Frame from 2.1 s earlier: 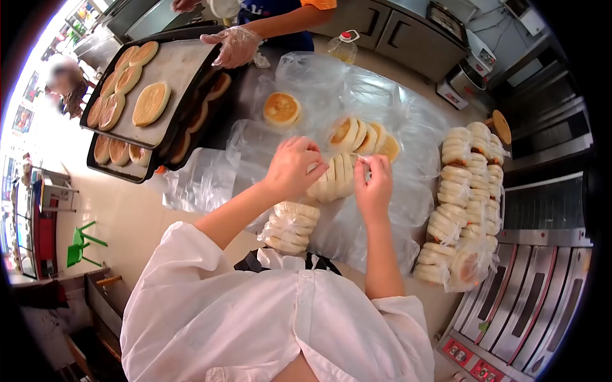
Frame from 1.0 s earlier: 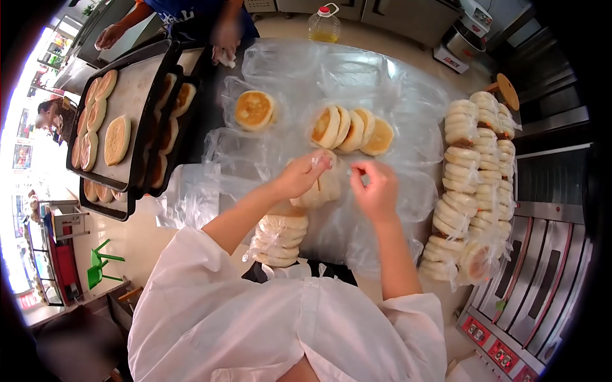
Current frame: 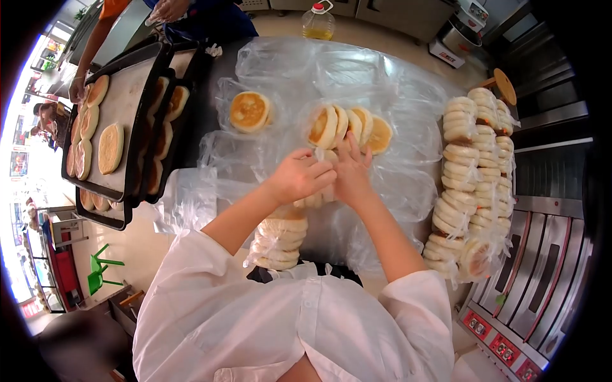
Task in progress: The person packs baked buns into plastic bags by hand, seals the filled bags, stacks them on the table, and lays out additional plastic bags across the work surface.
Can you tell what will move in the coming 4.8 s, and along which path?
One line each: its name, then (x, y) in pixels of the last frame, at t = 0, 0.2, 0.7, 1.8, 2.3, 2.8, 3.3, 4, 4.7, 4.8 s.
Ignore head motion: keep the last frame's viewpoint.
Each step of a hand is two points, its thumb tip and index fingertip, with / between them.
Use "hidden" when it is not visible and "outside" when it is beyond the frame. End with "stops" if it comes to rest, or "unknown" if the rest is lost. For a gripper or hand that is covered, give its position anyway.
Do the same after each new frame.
clear plastic bag of buns: (318, 186) (319, 187) (320, 177) (315, 177) (316, 166) (322, 175) (324, 176) (321, 173) (314, 174) (311, 175)
left hand: (322, 182)/(328, 177) (321, 176)/(322, 168) (286, 172)/(280, 175) (312, 177)/(309, 179) (312, 192)/(314, 183) (309, 178)/(312, 175) (315, 175)/(313, 168) (291, 163)/(274, 149) (319, 179)/(319, 177) (321, 188)/(320, 185)
right hand: (334, 179)/(326, 153) (328, 177)/(331, 162) (357, 162)/(361, 171) (311, 194)/(308, 188) (323, 179)/(320, 175) (317, 188)/(317, 185) (317, 181)/(320, 177) (315, 181)/(321, 180) (322, 180)/(330, 177) (309, 182)/(318, 174)

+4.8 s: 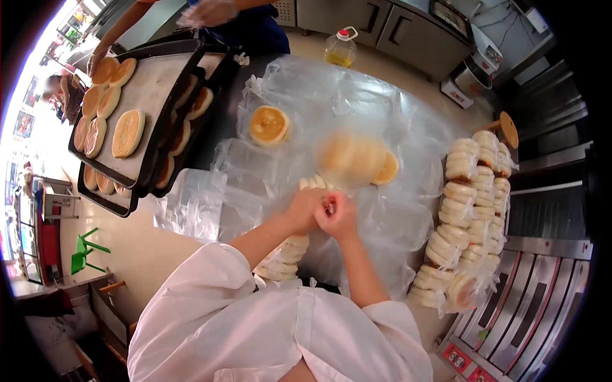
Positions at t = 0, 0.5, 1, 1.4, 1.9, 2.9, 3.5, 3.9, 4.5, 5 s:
clear plastic bag of buns: (357, 159) (357, 159) (357, 159) (357, 159) (357, 159) (357, 159) (357, 159) (356, 155) (341, 152) (348, 149)
left hand: (330, 209)/(329, 206) (329, 197)/(320, 198) (326, 205)/(328, 201) (325, 198)/(328, 193) (302, 226)/(296, 187) (289, 327)/(311, 325) (323, 158)/(314, 138) (327, 156)/(321, 141) (315, 142)/(319, 145) (336, 131)/(337, 131)
right hand: (321, 202)/(331, 196) (344, 197)/(350, 190) (335, 198)/(334, 192) (335, 199)/(332, 195) (327, 211)/(325, 207) (300, 298)/(297, 283) (396, 170)/(394, 172) (388, 160)/(387, 159) (368, 153)/(369, 156) (379, 133)/(374, 138)

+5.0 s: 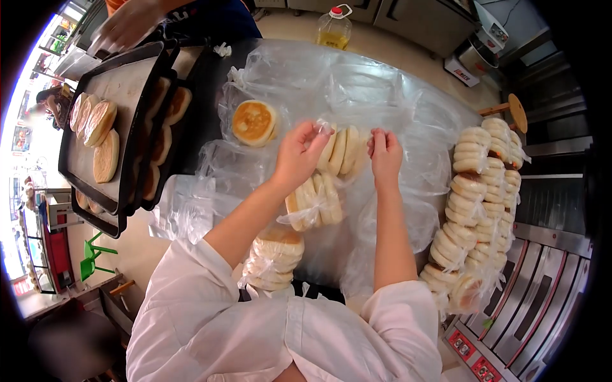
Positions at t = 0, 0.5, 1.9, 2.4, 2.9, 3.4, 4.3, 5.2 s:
clear plastic bag of buns: (340, 150) (331, 152) (314, 322) (321, 299) (330, 320) (321, 311) (318, 304) (325, 282)
left hand: (323, 133)/(325, 132) (307, 141)/(315, 139) (317, 381)/(362, 350) (314, 348)/(302, 339) (320, 343)/(315, 341) (343, 306)/(345, 297) (331, 298)/(328, 296) (316, 288)/(313, 286)
right hand: (378, 130)/(372, 135) (345, 165)/(361, 148) (421, 274)/(405, 264) (355, 276)/(354, 266) (350, 316)/(353, 314) (321, 328)/(327, 320) (314, 303)/(316, 294) (365, 270)/(368, 272)

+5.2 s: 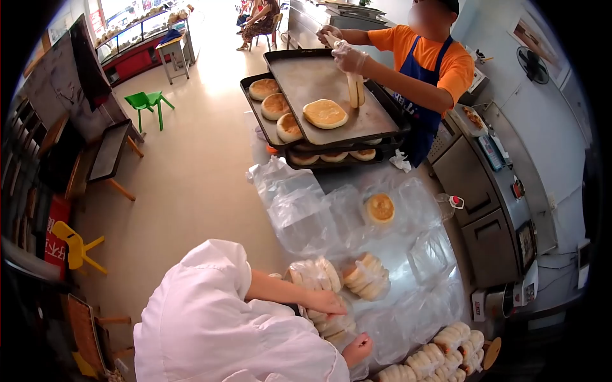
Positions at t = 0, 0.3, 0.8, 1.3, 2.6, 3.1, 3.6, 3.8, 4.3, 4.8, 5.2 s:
left hand: (337, 315)/(329, 315) (337, 327)/(339, 324) (341, 320)/(337, 316) (334, 324)/(333, 319) (337, 312)/(342, 292) (339, 302)/(344, 295) (344, 301)/(343, 302) (327, 325)/(341, 318) (347, 311)/(340, 310) (337, 324)/(342, 318) (336, 319)/(345, 317)
right hand: (364, 335)/(360, 339) (369, 328)/(359, 326) (355, 320)/(357, 322) (346, 324)/(350, 321) (348, 334)/(358, 329) (350, 333)/(358, 329) (346, 326)/(349, 320) (343, 320)/(344, 316) (336, 319)/(337, 321) (343, 319)/(341, 318) (350, 316)/(347, 315)

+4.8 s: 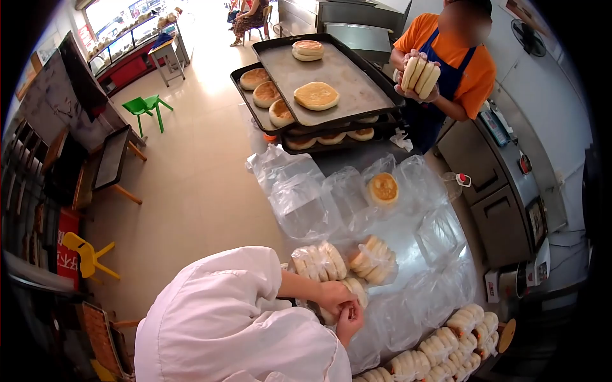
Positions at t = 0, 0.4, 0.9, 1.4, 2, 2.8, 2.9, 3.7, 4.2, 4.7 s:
left hand: (343, 310)/(348, 304) (342, 305)/(352, 302) (349, 302)/(352, 299) (374, 312)/(374, 311) (349, 306)/(352, 305) (349, 305)/(346, 304) (350, 304)/(349, 303) (352, 301)/(357, 300) (341, 304)/(346, 306) (372, 291)/(380, 285)
right hand: (350, 304)/(348, 303) (356, 301)/(354, 301) (353, 307)/(351, 308) (344, 303)/(346, 303) (345, 304)/(350, 304) (357, 313)/(368, 308) (355, 316)/(363, 312) (353, 305)/(353, 300) (354, 312)/(368, 309) (364, 315)/(380, 315)

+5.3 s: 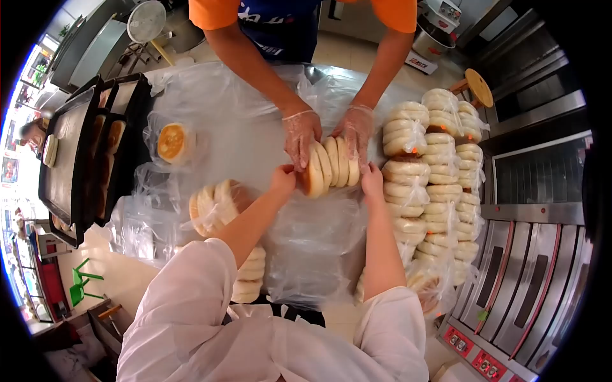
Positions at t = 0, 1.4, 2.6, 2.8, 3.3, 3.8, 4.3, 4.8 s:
clear plastic bag of buns: (329, 166) (342, 171) (136, 341) (97, 360) (78, 333) (83, 306) (83, 278) (90, 256)
empty clear plastic bag: (164, 234) (164, 234) (164, 234) (164, 234) (164, 234) (161, 225) (192, 175) (195, 169)
left hand: (294, 172)/(298, 169) (318, 164)/(305, 146) (135, 301)/(129, 285) (101, 339)/(91, 317) (110, 328)/(111, 325) (88, 309)/(102, 314) (94, 285)/(102, 289) (115, 265)/(117, 259)
right hand: (365, 162)/(366, 160) (372, 141)/(372, 144) (151, 267)/(139, 274) (87, 313)/(83, 319) (94, 332)/(83, 327) (164, 245)/(166, 244) (205, 162)/(204, 160) (208, 169)/(209, 154)

